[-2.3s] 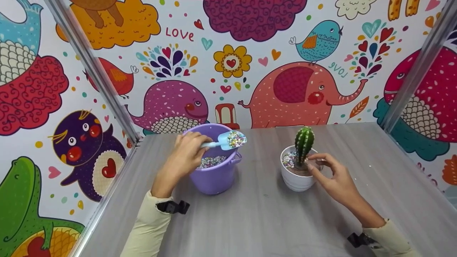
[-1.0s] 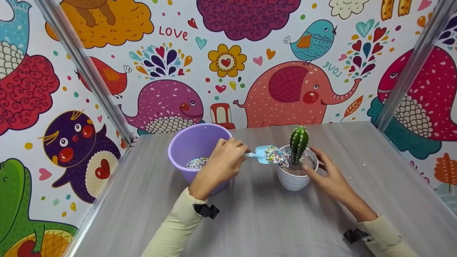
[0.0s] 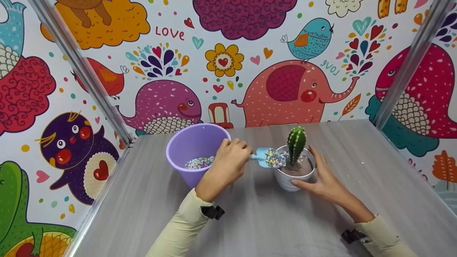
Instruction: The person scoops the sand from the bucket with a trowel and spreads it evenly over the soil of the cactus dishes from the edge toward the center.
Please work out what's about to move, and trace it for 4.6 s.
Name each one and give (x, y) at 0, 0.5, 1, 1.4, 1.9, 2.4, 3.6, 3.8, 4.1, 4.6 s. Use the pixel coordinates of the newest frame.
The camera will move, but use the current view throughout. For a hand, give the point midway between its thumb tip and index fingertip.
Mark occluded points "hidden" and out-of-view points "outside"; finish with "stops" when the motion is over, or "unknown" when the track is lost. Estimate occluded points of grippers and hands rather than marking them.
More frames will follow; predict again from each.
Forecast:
right hand: (300, 166) (299, 166) (298, 167) (296, 168) (296, 167) (294, 169) stops

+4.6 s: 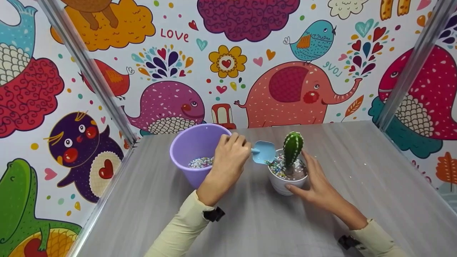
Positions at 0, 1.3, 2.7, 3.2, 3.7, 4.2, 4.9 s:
light blue plastic trowel: (260, 152) (259, 150) (224, 140) (209, 139) (201, 144) (200, 151) (195, 157)
left hand: (246, 153) (243, 154) (209, 149) (195, 149) (186, 148) stops
right hand: (294, 171) (293, 170) (282, 164) (254, 166) (237, 164) (229, 155) (226, 150)

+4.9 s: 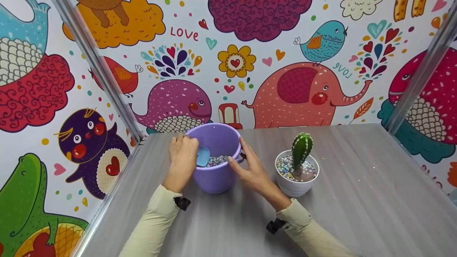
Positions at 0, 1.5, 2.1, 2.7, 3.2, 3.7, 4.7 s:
light blue plastic trowel: (202, 156) (212, 163) (215, 161) (217, 156) (217, 151) (216, 148) (217, 146)
left hand: (193, 150) (202, 163) (204, 163) (205, 159) (203, 156) stops
right hand: (234, 150) (235, 151) (235, 150) (235, 151) (235, 151) (236, 151) (242, 161)

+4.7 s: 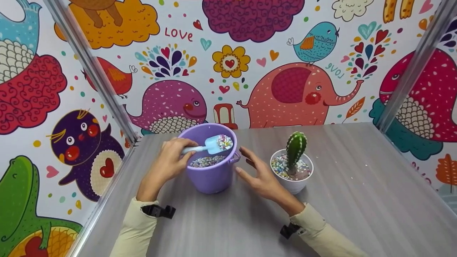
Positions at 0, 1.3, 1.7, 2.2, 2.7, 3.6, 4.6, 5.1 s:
light blue plastic trowel: (212, 146) (238, 149) (250, 153) (259, 159) (261, 165) (260, 165) (257, 161) (259, 165)
left hand: (197, 153) (222, 156) (234, 160) (244, 164) (248, 166) (247, 166) (243, 161) (245, 165)
right hand: (238, 161) (299, 169) (304, 161) (298, 167) (296, 171) stops

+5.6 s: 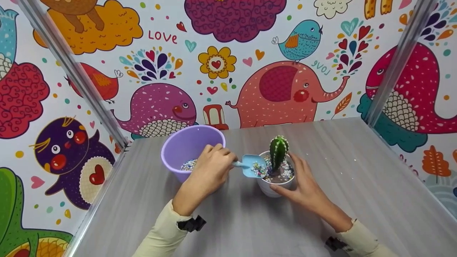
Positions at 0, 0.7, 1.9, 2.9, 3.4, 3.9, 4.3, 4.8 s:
light blue plastic trowel: (250, 166) (251, 166) (245, 156) (248, 154) (244, 153) (234, 146) (219, 142) (206, 144)
left hand: (236, 167) (237, 166) (230, 158) (233, 157) (228, 158) (216, 155) (202, 152) (190, 154)
right hand: (280, 172) (281, 171) (278, 174) (279, 174) (280, 171) (286, 156) (264, 165) (229, 171)

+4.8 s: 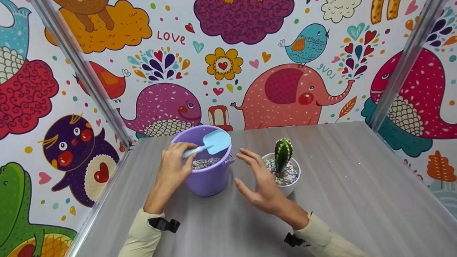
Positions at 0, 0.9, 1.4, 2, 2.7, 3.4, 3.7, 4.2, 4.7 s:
light blue plastic trowel: (212, 143) (204, 149) (197, 163) (198, 166) (203, 162) (206, 162) (206, 162) (207, 161) (209, 159)
left hand: (196, 154) (189, 156) (186, 160) (188, 164) (190, 162) (191, 165) (192, 165) (192, 163) (192, 161)
right hand: (235, 171) (223, 156) stops

